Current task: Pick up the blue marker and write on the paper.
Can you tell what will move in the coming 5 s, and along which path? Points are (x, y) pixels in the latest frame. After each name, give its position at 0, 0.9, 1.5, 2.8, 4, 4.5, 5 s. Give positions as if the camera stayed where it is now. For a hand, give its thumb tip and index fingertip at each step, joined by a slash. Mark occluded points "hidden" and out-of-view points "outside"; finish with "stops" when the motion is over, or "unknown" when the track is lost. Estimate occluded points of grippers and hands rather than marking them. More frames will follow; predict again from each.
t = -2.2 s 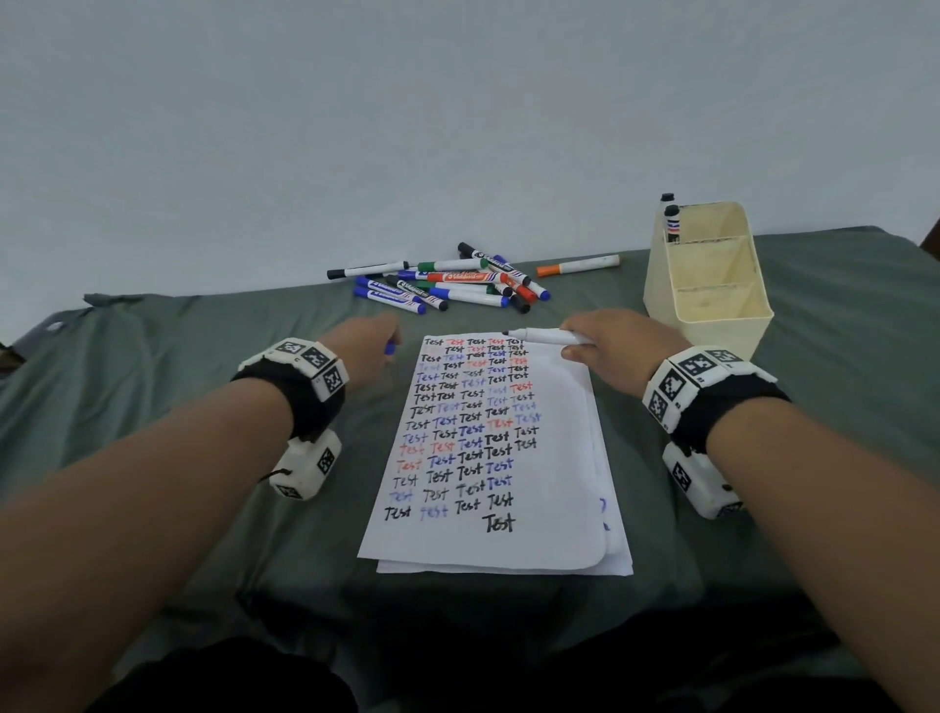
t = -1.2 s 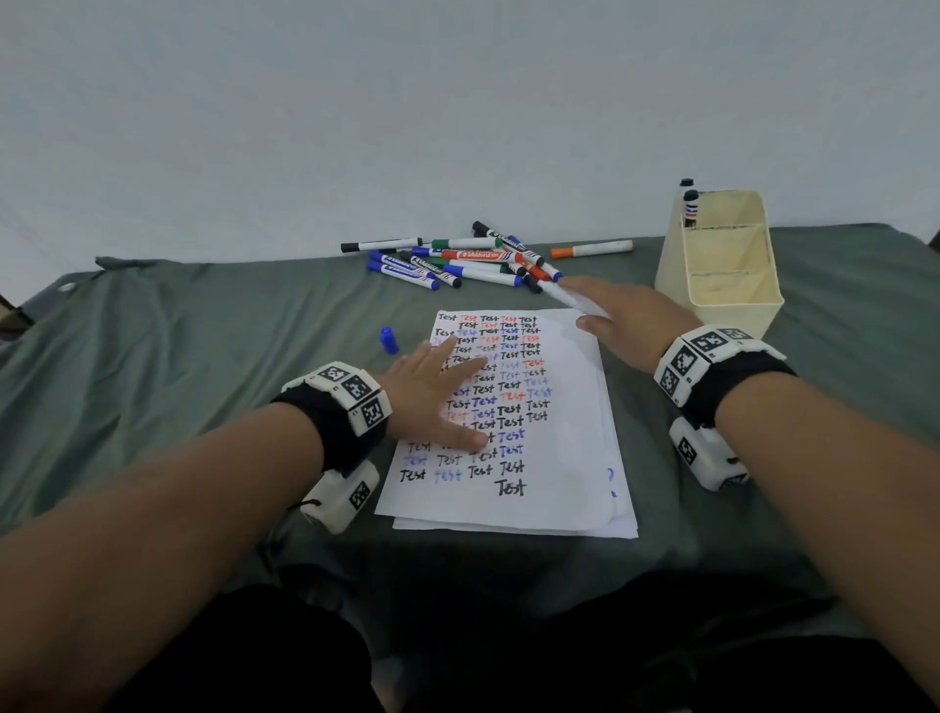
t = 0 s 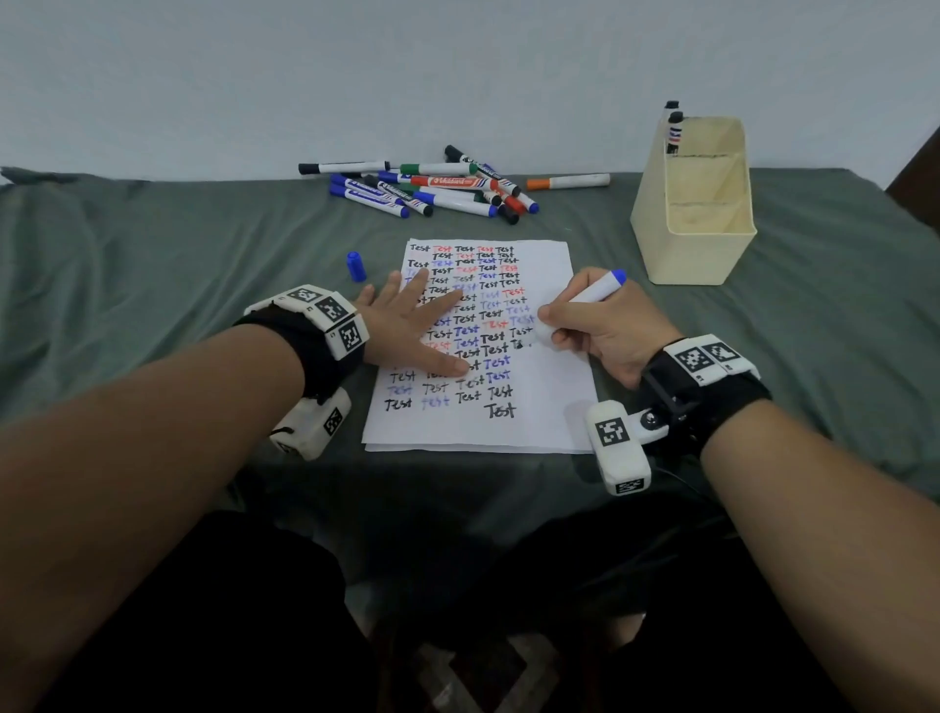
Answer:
white marker with blue end: (577, 304) (574, 311) (577, 309) (589, 304) (551, 273) (560, 272) (551, 268)
blue marker cap: (355, 266) (355, 266) (355, 266) (355, 266) (481, 252) (506, 255) (504, 252)
left hand: (472, 369)/(458, 292) (474, 370)/(460, 293) (472, 370)/(459, 293) (467, 372)/(457, 294) (475, 253)/(471, 250) (499, 254)/(503, 253) (512, 269)/(502, 249)
right hand: (537, 312)/(560, 312) (532, 317)/(557, 317) (533, 318)/(559, 317) (551, 314)/(577, 311) (562, 280)/(553, 272) (562, 278)/(551, 266) (565, 278)/(549, 262)

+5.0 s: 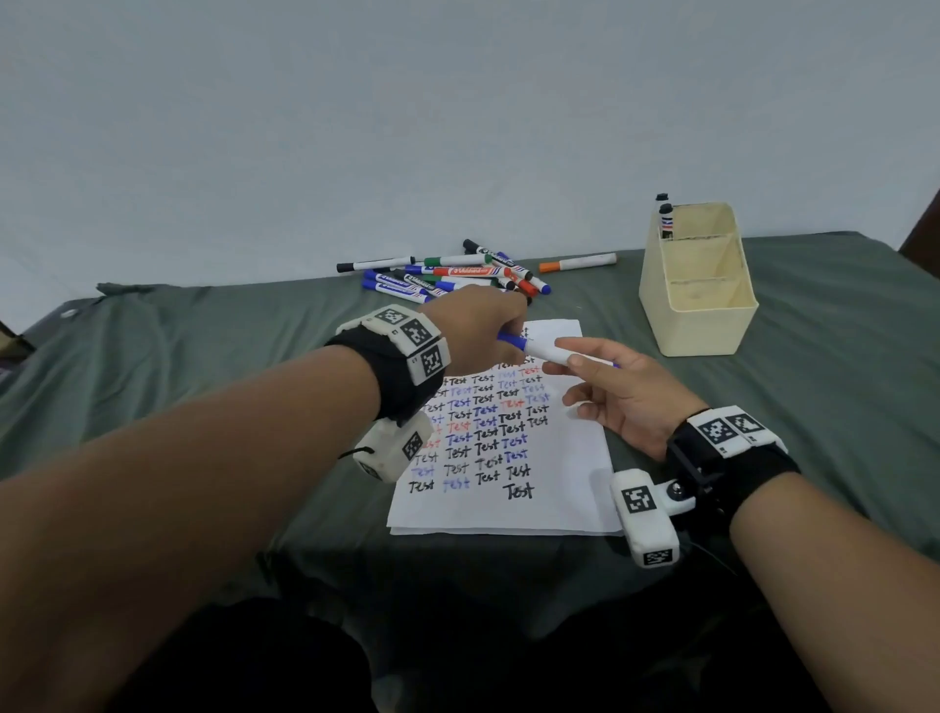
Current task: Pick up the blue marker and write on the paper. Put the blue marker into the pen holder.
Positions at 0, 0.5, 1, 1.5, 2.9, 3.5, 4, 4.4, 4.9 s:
white marker with blue end: (555, 354) (309, 352) (300, 376) hidden hidden (311, 368) stops
blue-labelled whiteboard marker: (397, 293) (397, 293) (397, 293) (397, 293) (428, 297) (555, 338) (546, 343) stops
blue marker cap: (369, 284) (369, 284) (369, 284) (369, 284) hidden hidden hidden hidden (384, 342)
left hand: (523, 352)/(512, 335) (305, 372)/(306, 354) (328, 405)/(305, 372) (383, 340)/(366, 314) (415, 301)/(428, 293) (549, 341)/(538, 344) (527, 343)/(522, 329) (426, 323)/(433, 296) (384, 356)/(398, 332)
right hand: (572, 360)/(558, 344) (523, 369)/(534, 312) (537, 405)/(550, 340) (558, 396)/(573, 343) (545, 380)/(565, 310) (566, 343)/(578, 352) (566, 349)/(580, 351) (578, 345)/(592, 350) (577, 345)/(592, 350)

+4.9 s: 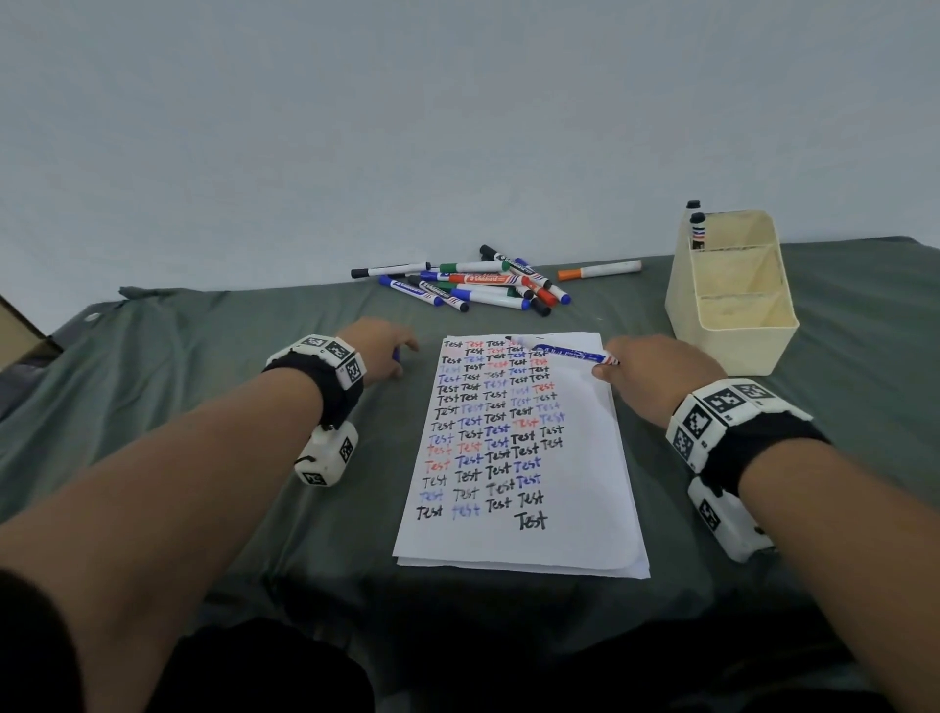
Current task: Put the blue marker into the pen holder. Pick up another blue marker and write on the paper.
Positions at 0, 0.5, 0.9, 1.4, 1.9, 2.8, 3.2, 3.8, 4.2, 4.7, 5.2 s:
blue-labelled whiteboard marker: (567, 353) (561, 342) (559, 327) (633, 304) (610, 382) (597, 399) (601, 396) (600, 402) (603, 398) (609, 396) (612, 395)
left hand: (397, 368)/(412, 343) (471, 401)/(465, 353) (492, 463)/(479, 380) (499, 463)/(482, 379) stops
right hand: (598, 363)/(614, 367) (587, 354)/(591, 330) (597, 341)/(565, 325) (654, 270)/(643, 293) (577, 392)/(586, 387) (569, 409)/(575, 407) (571, 407)/(580, 405) (570, 413)/(580, 412) (573, 411)/(583, 409) (580, 408)/(590, 405) (584, 408)/(596, 404)

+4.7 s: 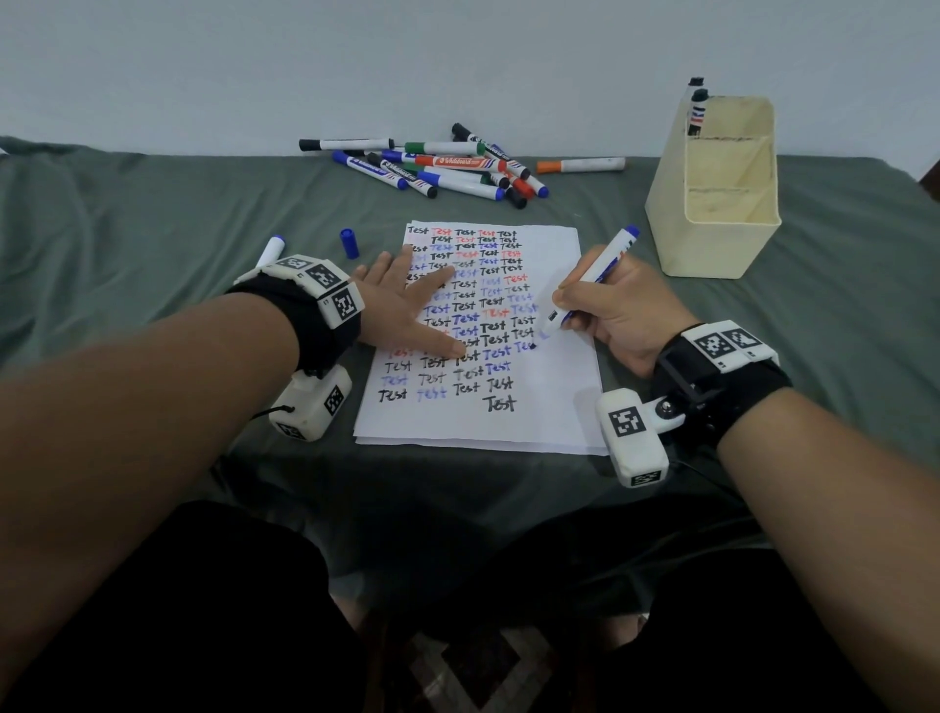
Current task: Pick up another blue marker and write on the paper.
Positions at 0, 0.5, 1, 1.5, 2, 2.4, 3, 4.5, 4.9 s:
blue-labelled whiteboard marker: (589, 281) (592, 280) (604, 275) (591, 267) (576, 261) (575, 260) (574, 258) (778, 36) (742, 79)
blue marker cap: (350, 244) (350, 244) (350, 244) (350, 244) (354, 242) (461, 234) (507, 243) (740, 95) hidden
left hand: (470, 351)/(451, 270) (469, 350)/(450, 270) (468, 350)/(449, 270) (464, 315)/(438, 260) (352, 244)/(356, 234) (450, 234)/(451, 228) (491, 239)/(498, 238) (468, 310)/(442, 252) (466, 313)/(440, 254)
right hand: (555, 299)/(567, 293) (559, 299)/(573, 292) (569, 285)/(584, 282) (570, 271)/(569, 264) (572, 261)/(560, 246) (572, 260)/(559, 243) (574, 254)/(558, 243) (802, 18)/outside (702, 115)/(736, 39)

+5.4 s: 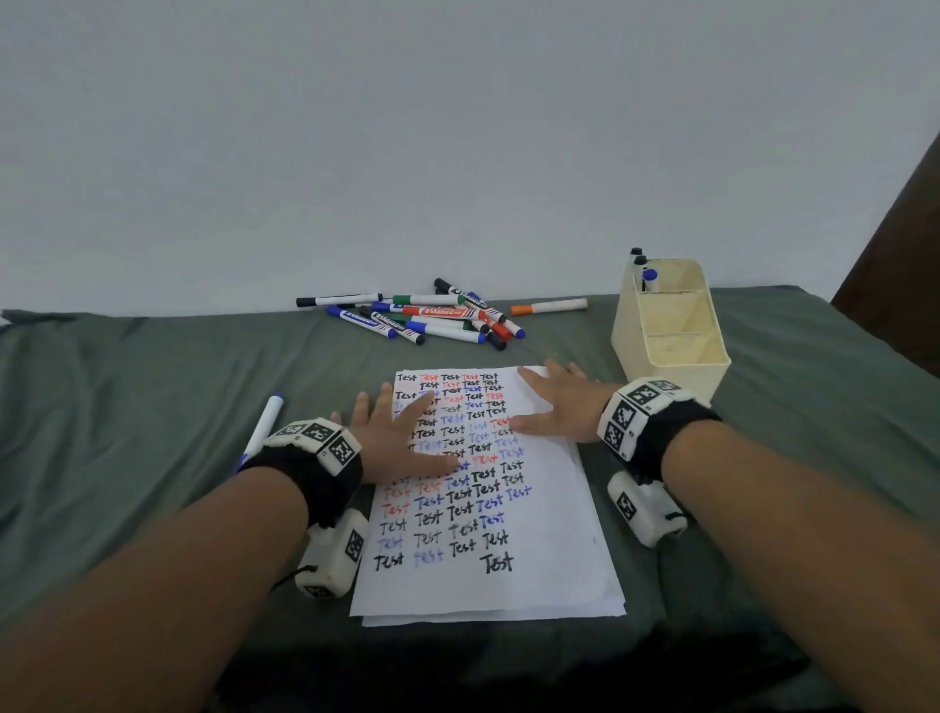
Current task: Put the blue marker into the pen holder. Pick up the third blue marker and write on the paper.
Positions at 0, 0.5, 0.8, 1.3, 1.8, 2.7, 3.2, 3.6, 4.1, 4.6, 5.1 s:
blue-labelled whiteboard marker: (361, 322) (361, 322) (361, 322) (354, 347) (432, 339) (491, 382) (486, 375) (487, 373) (489, 359) (484, 356) (588, 368)
blue marker cap: (333, 310) (333, 310) (333, 310) hidden hidden hidden (375, 374) (352, 396) stops
left hand: (459, 464)/(431, 395) (417, 367)/(394, 346) (392, 352)/(385, 323) (360, 350)/(359, 339) (428, 339)/(434, 337) (461, 388)/(453, 390) (375, 379)/(375, 364) (349, 399)/(365, 395) (424, 429)/(415, 386) (453, 513)/(433, 416) (458, 513)/(435, 416)
right hand: (508, 419)/(523, 364) (505, 439)/(518, 378) (503, 440)/(515, 375) (495, 425)/(516, 366) (495, 406)/(516, 348) (519, 385)/(521, 380) (519, 381)/(523, 375) (519, 380)/(522, 372) (518, 372)/(524, 369) (514, 363)/(523, 359) (620, 338)/(616, 349)

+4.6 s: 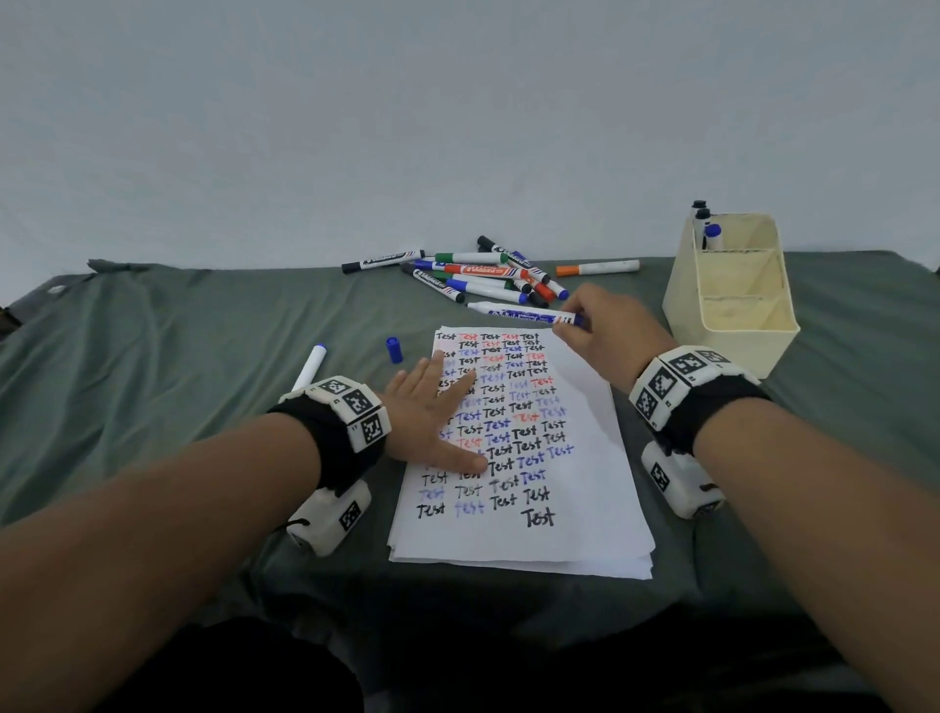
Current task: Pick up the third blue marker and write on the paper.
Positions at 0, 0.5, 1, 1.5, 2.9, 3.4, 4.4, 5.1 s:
blue-labelled whiteboard marker: (523, 313) (633, 330) (609, 387) (616, 409) (620, 413) (618, 413) (629, 408) (633, 397)
right hand: (554, 322)/(563, 318) (672, 297)/(666, 309) (589, 388)/(592, 382) (572, 435)/(588, 427) (573, 434)/(591, 427) (570, 432)/(590, 425) (584, 427)/(605, 420) (587, 404)/(610, 405)

